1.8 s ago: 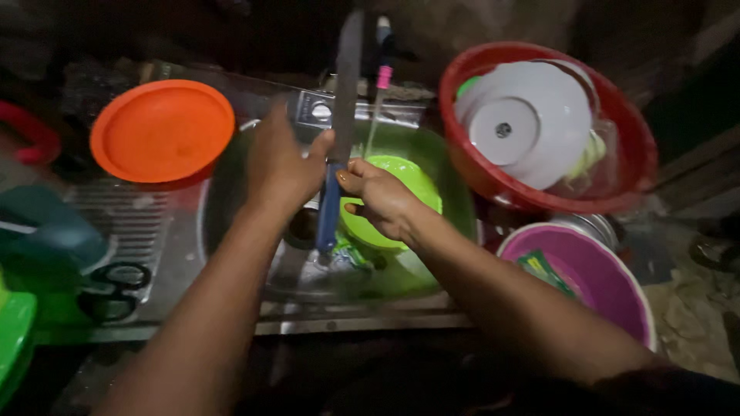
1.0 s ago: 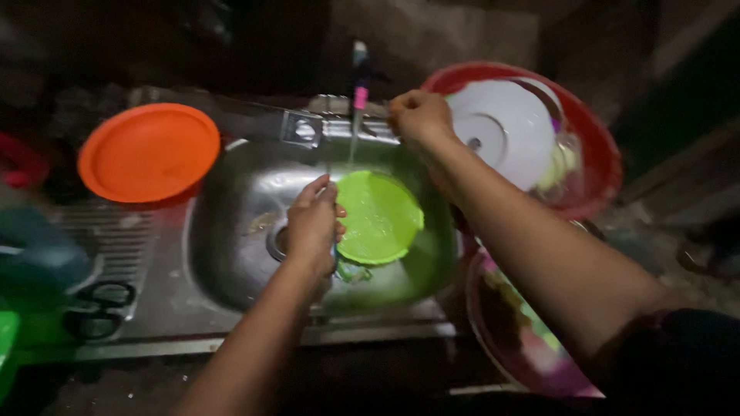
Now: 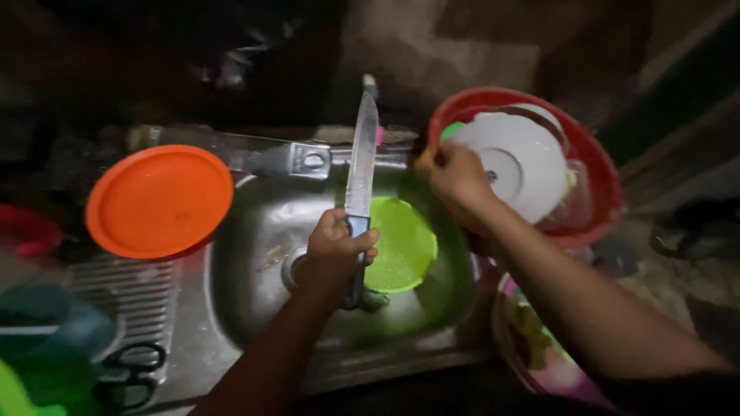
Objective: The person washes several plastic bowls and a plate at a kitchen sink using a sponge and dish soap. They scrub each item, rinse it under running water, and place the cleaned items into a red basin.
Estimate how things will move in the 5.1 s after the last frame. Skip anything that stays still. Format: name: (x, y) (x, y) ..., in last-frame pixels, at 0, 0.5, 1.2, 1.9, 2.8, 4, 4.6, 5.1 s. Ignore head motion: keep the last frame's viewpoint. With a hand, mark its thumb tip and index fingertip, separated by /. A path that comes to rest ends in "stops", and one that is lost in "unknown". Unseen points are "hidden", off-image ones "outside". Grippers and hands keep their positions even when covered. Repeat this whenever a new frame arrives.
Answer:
kitchen knife with blue handle: (360, 196) (495, 240) (568, 275) (561, 302) (374, 207) (315, 317) stops
orange plastic bowl: (160, 201) (160, 201) (160, 201) (160, 201) (160, 201) (156, 202) (169, 215) (195, 201)
olive green scouring sponge: (532, 332) (548, 325) (617, 307) (596, 308) (449, 304) (328, 319) (337, 318) (341, 300)
left hand: (374, 230)/(358, 214) (483, 291)/(477, 267) (560, 314)/(552, 296) (573, 324)/(563, 317) (375, 220)/(394, 218) (171, 225)/(184, 225) (188, 251)/(153, 247) (201, 246)/(152, 201)
right hand: (427, 160)/(431, 165) (535, 334)/(532, 313) (590, 284)/(577, 278) (574, 281)/(571, 281) (411, 263)/(402, 262) (316, 308)/(317, 309) (332, 307)/(334, 311) (335, 283)/(327, 278)

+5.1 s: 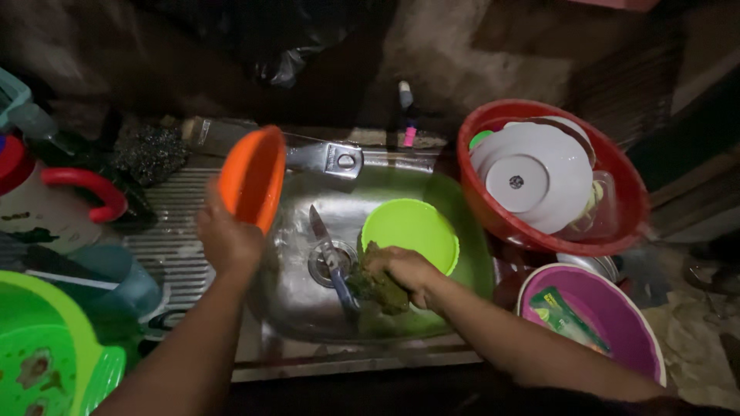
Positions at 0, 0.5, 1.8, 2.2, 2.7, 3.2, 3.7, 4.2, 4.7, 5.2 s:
orange plastic bowl: (253, 181) (317, 210) (367, 241) (367, 236) (336, 241) (367, 282) (370, 286) (379, 294) (351, 267) (226, 251)
olive green scouring sponge: (382, 283) (336, 184) (350, 187) (309, 247) (348, 259) (283, 216) (282, 210) (328, 185) (348, 173) (197, 278)
left hand: (247, 227)/(209, 181) (290, 232)/(300, 217) (291, 237)/(298, 217) (281, 237)/(293, 220) (274, 243)/(262, 215) (310, 270)/(314, 231) (295, 261)/(308, 207) (318, 270)/(324, 216) (289, 279)/(288, 218) (180, 300)/(170, 257)
right hand: (371, 271)/(363, 266) (328, 191)/(336, 162) (339, 202)/(340, 183) (302, 262)/(306, 250) (345, 245)/(351, 235) (298, 194)/(308, 194) (298, 180)/(312, 189) (332, 172)/(340, 174) (362, 139)/(368, 154) (171, 234)/(178, 229)

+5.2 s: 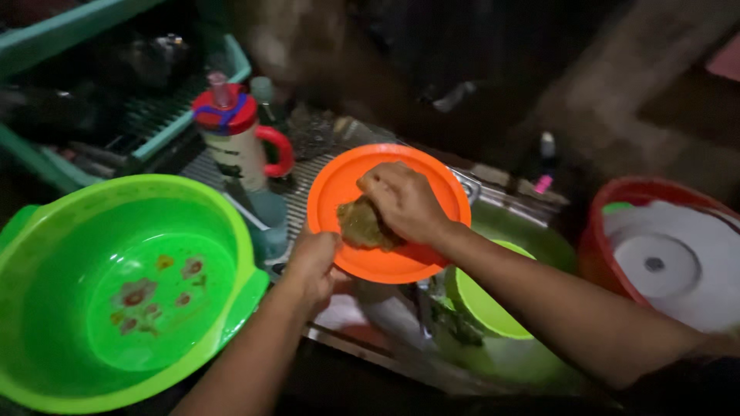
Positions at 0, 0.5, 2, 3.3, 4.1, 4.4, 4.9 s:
orange plastic bowl: (388, 213) (337, 199) (315, 197) (327, 236) (335, 249) (349, 246) (379, 247)
olive green scouring sponge: (368, 222) (315, 212) (295, 210) (308, 249) (315, 262) (328, 263) (355, 262)
green dish soap bottle: (274, 125) (274, 125) (286, 127) (303, 151) (324, 135) (338, 102) (376, 76)
left hand: (341, 235)/(342, 204) (295, 226)/(286, 198) (274, 227)/(267, 192) (291, 272)/(300, 266) (298, 265)/(298, 247) (317, 282)/(310, 248) (334, 290)/(313, 247)
right hand: (367, 183)/(369, 182) (263, 88)/(267, 80) (261, 104)/(263, 97) (276, 137)/(265, 155) (325, 132)/(313, 136) (343, 113)/(338, 107) (388, 103)/(387, 49)

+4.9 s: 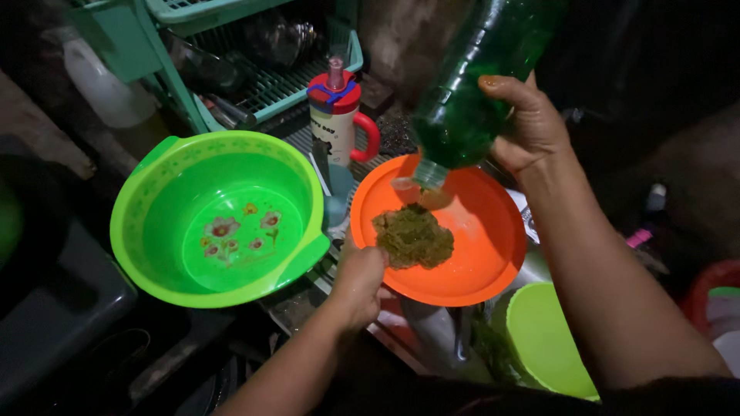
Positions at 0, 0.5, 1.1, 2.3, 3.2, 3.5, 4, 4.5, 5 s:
orange plastic bowl: (438, 230) (437, 232) (393, 283) (447, 288) (601, 295) (608, 298) (604, 284) (623, 309) (637, 306)
olive green scouring sponge: (413, 237) (412, 239) (372, 289) (421, 287) (578, 287) (560, 287) (615, 307) (624, 264) (588, 253)
green dish soap bottle: (483, 75) (484, 96) (434, 181) (408, 183) stops
left hand: (387, 254)/(379, 213) (385, 258)/(373, 212) (350, 294)/(342, 257) (410, 287)/(408, 248) (541, 275)/(545, 253) (548, 244)/(560, 261) (554, 236)/(541, 223) (562, 245)/(562, 236) (568, 232)/(570, 233)
right hand: (483, 90)/(498, 42) (499, 81)/(493, 82) (427, 162)/(410, 176) (435, 168)/(429, 177) (602, 300)/(610, 260) (554, 314)/(555, 291) (621, 319)/(618, 314) (634, 280)/(629, 257) (579, 266)/(575, 246)

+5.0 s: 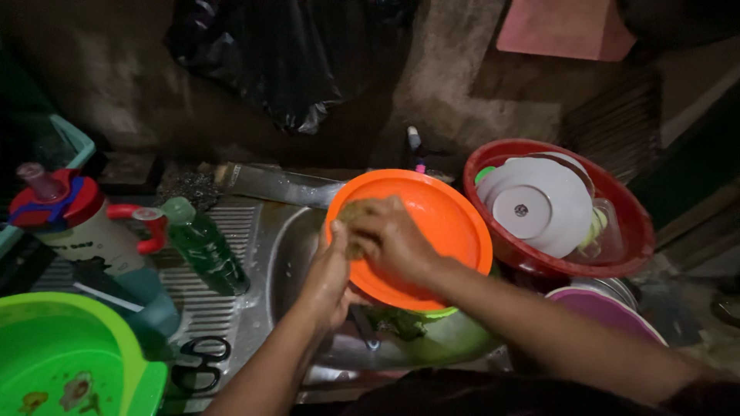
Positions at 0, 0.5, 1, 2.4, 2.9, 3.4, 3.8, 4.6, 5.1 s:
orange plastic bowl: (408, 239) (395, 245) (392, 246) (329, 246) (372, 272) (335, 235) (369, 293) (326, 257) (293, 279)
olive green scouring sponge: (356, 226) (374, 282) (405, 211) (378, 230) (373, 182) (360, 240) (338, 219) (419, 253) (334, 270)
left hand: (334, 221)/(342, 215) (326, 231)/(331, 223) (332, 225)/(334, 210) (275, 210)/(293, 206) (334, 224)/(350, 225) (268, 204)/(285, 199) (317, 218)/(334, 214) (245, 243)/(258, 250) (207, 226)/(125, 232)
right hand: (358, 239)/(345, 228) (376, 289)/(365, 278) (410, 219)/(399, 212) (376, 234)/(377, 231) (380, 174)/(369, 180) (376, 265)/(364, 237) (330, 225)/(329, 202) (400, 228)/(379, 231) (331, 278)/(325, 265)

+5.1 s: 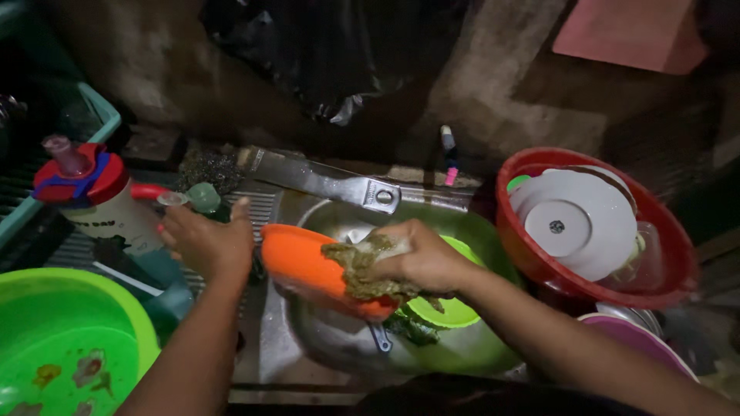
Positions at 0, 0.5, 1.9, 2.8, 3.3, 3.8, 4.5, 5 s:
orange plastic bowl: (327, 272) (319, 270) (274, 317) (277, 320) (262, 287) (246, 290) (262, 281) (296, 279)
olive green scouring sponge: (370, 268) (359, 271) (304, 323) (304, 324) (289, 294) (259, 296) (318, 300) (330, 321)
green dish soap bottle: (210, 210) (218, 229) (222, 233) (222, 225) (215, 202) (196, 196) stops
blue plastic cup with utensils: (156, 287) (156, 287) (156, 287) (156, 287) (156, 287) (156, 287) (150, 256) (192, 247)
left hand: (243, 205)/(165, 203) (227, 196)/(206, 164) (219, 182)/(203, 172) (216, 184)/(208, 169) (205, 168)/(185, 138) (71, 274)/(71, 263) (182, 266)/(179, 269) (217, 269)/(219, 269)
right hand: (367, 276)/(360, 261) (356, 278)/(350, 265) (308, 375)/(317, 362) (316, 370)/(313, 359) (293, 335)/(295, 328) (251, 304)/(249, 292) (313, 296)/(310, 283) (302, 314)/(299, 322)

